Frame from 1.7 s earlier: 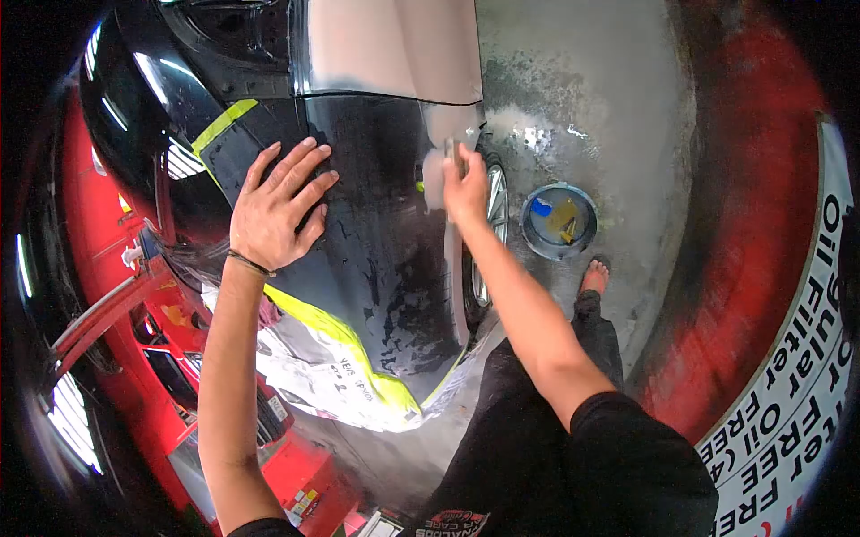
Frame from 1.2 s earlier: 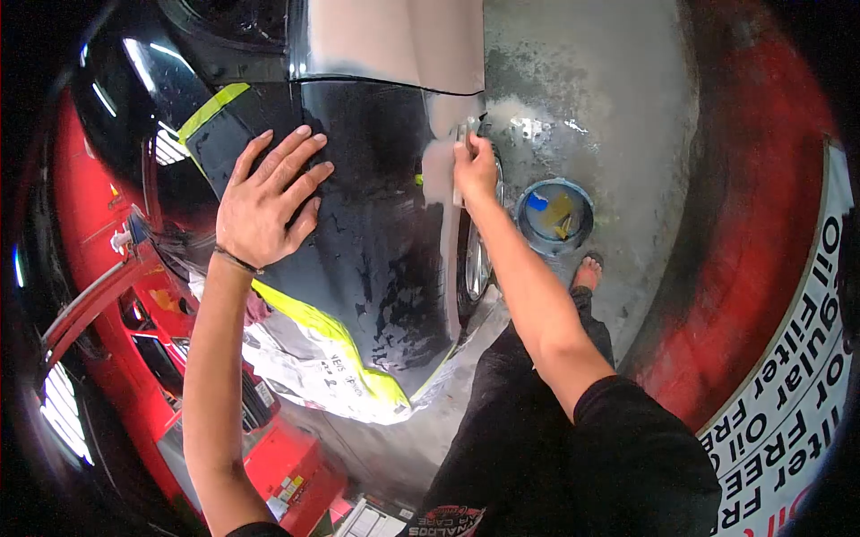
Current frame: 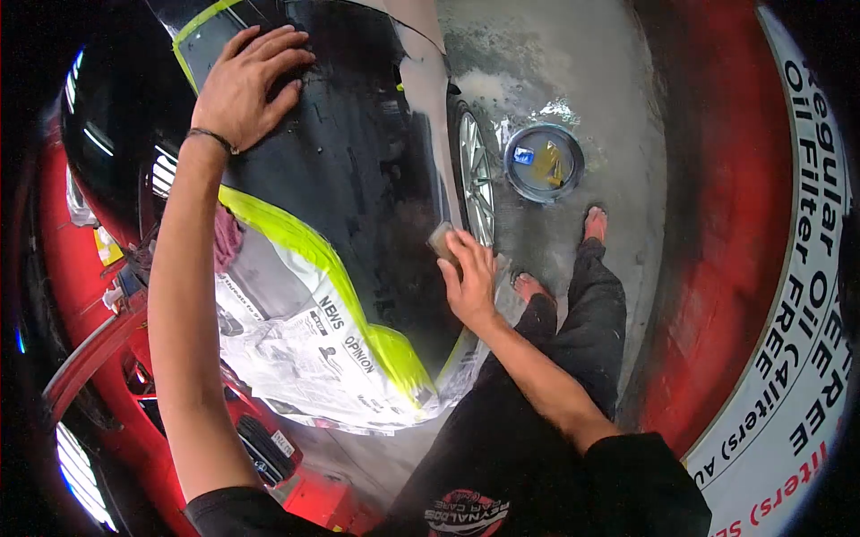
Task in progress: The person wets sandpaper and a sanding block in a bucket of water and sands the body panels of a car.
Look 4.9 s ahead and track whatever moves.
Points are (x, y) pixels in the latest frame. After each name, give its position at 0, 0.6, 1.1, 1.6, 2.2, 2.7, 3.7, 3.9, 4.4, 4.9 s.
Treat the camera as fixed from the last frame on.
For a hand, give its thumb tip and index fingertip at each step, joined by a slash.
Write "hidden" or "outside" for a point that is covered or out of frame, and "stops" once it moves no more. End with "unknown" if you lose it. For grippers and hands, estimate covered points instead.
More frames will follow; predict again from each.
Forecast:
sanding block wrapped in sandpaper: (443, 242) (443, 236) (450, 219) (453, 189) (431, 185) (422, 143) (424, 88) (414, 107) (423, 75) (425, 50)
right hand: (445, 253)/(449, 225) (447, 255)/(450, 228) (451, 236)/(457, 209) (455, 207)/(460, 181) (434, 205)/(438, 175) (424, 162)/(430, 133) (417, 64)/(429, 60) (405, 92)/(420, 84) (420, 67)/(431, 64) (426, 49)/(434, 43)

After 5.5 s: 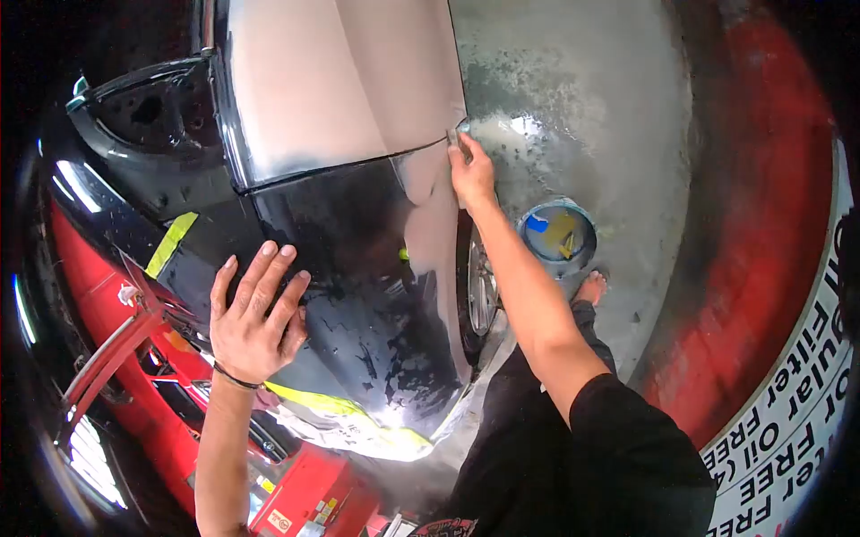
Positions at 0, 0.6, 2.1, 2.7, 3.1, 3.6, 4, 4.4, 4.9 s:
sanding block wrapped in sandpaper: (454, 150) (442, 197) (462, 165) (467, 152) (457, 167) (458, 171) (458, 162) (461, 159) (454, 163)
left hand: (289, 310)/(299, 278) (245, 321)/(248, 298) (164, 179)/(165, 146) (164, 179)/(163, 147) (165, 171)/(163, 135) stops
right hand: (450, 151)/(462, 136) (437, 186)/(448, 176) (458, 137)/(461, 144) (461, 130)/(467, 132) (453, 160)/(465, 148) (454, 169)/(464, 156) (457, 155)/(464, 142) (461, 161)/(465, 148) (453, 163)/(461, 151)

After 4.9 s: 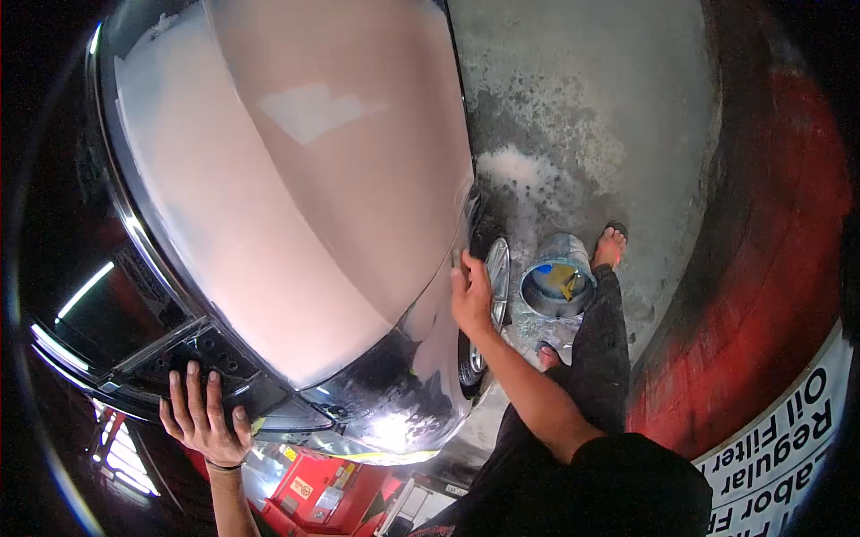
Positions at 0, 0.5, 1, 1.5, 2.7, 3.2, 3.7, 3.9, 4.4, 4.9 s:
sanding block wrapped in sandpaper: (457, 270) (452, 279) (456, 267) (462, 254) (442, 304) (431, 381) (434, 399) (424, 378) (404, 369) (421, 368)
left hand: (231, 409)/(205, 369) (231, 409)/(208, 372) (228, 410)/(209, 375) (226, 409)/(207, 375) (222, 412)/(204, 385) (222, 416)/(207, 404) (217, 403)/(198, 390) (215, 403)/(197, 389) (216, 404)/(198, 393) (238, 436)/(211, 418)
right hand: (456, 271)/(464, 253) (451, 276)/(462, 262) (462, 234)/(467, 238) (464, 223)/(469, 227) (438, 289)/(451, 273) (427, 382)/(435, 366) (432, 403)/(437, 393) (422, 388)/(427, 373) (406, 378)/(407, 364) (421, 370)/(426, 354)

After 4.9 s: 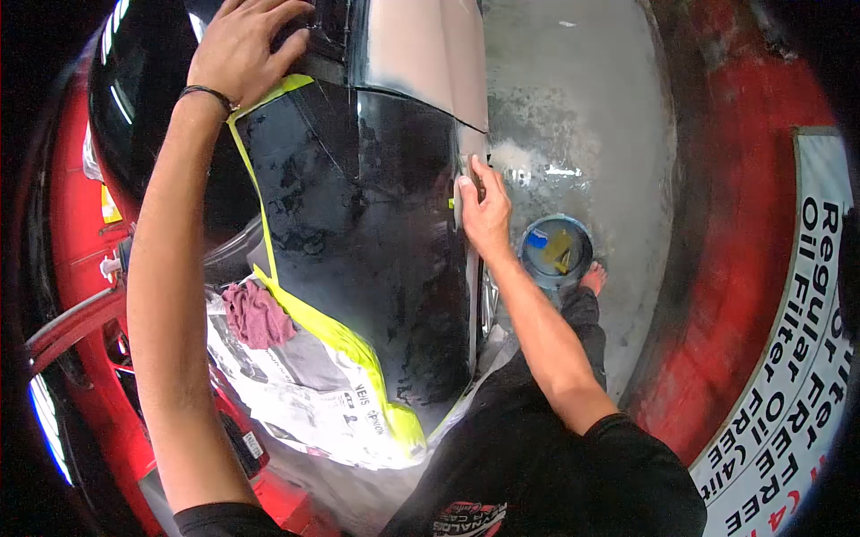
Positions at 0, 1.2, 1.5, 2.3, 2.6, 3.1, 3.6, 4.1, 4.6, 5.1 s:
sanding block wrapped in sandpaper: (464, 185) (465, 183) (464, 197) (464, 273) (476, 204) (478, 191) (467, 230) (466, 212) (471, 188) (475, 171)
left hand: (301, 37)/(300, 9) (300, 29)/(296, 12) (300, 28)/(298, 11) (295, 22)/outside (291, 17)/outside (290, 16)/outside (288, 19)/outside (292, 20)/outside (298, 20)/outside (299, 18)/outside
right hand: (465, 184)/(473, 164) (459, 195)/(468, 175) (459, 212)/(469, 195) (464, 278)/(476, 256) (476, 212)/(487, 197) (475, 195)/(485, 183) (468, 237)/(480, 218) (465, 223)/(477, 207) (470, 191)/(482, 177) (475, 176)/(485, 162)

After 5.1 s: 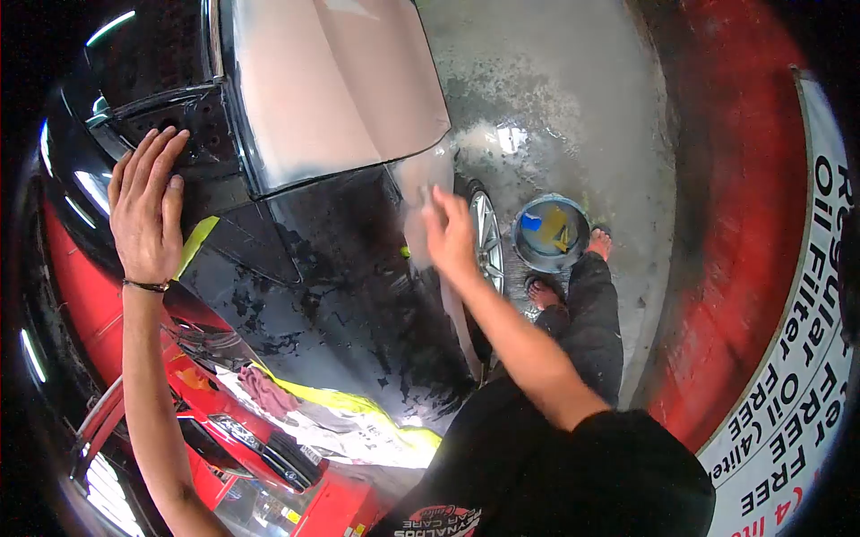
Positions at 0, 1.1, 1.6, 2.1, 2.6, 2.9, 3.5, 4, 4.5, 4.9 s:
sanding block wrapped in sandpaper: (427, 204) (426, 172) (440, 166) (421, 192) (418, 255) (419, 231) (430, 211) (427, 212) (423, 255) (423, 248)
right hand: (427, 210)/(436, 190) (426, 180)/(434, 160) (436, 161)/(443, 148) (421, 199)/(431, 181) (419, 267)/(428, 243) (422, 241)/(431, 218) (426, 213)/(433, 193) (424, 217)/(432, 197) (422, 264)/(431, 241) (425, 261)/(433, 239)

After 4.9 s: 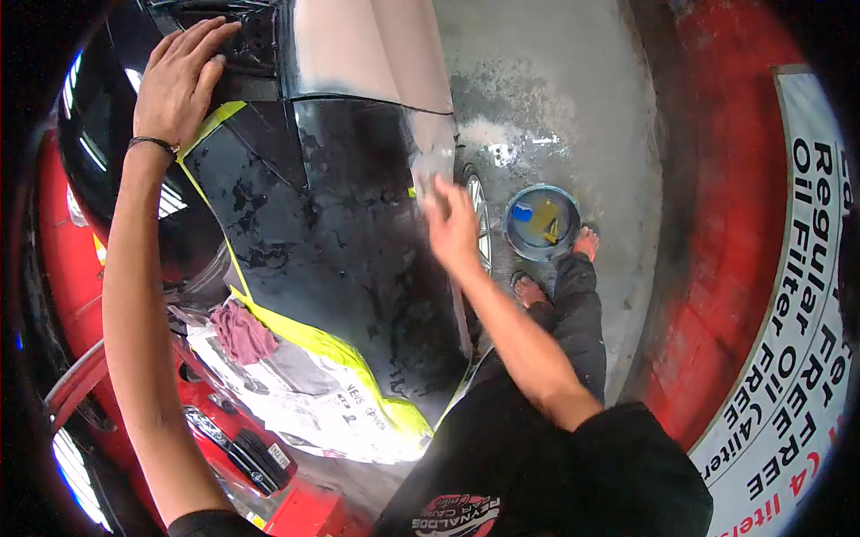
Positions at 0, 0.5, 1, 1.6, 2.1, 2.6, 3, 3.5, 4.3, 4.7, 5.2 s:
sanding block wrapped in sandpaper: (429, 192) (438, 237) (436, 233) (413, 157) (510, 200) (741, 208) (713, 80) outside outside outside hidden
left hand: (208, 56)/(229, 21) (207, 58)/(228, 22) (206, 56)/(224, 22) (209, 58)/(228, 20) (211, 70)/(210, 34) (226, 59)/(218, 32) (225, 56)/(217, 26) outside outside unknown
right hand: (429, 205)/(438, 184) (436, 252)/(444, 228) (432, 232)/(436, 206) (412, 170)/(420, 147) (506, 210)/(507, 185) (743, 213)/(742, 201) (716, 88)/(711, 73) unknown

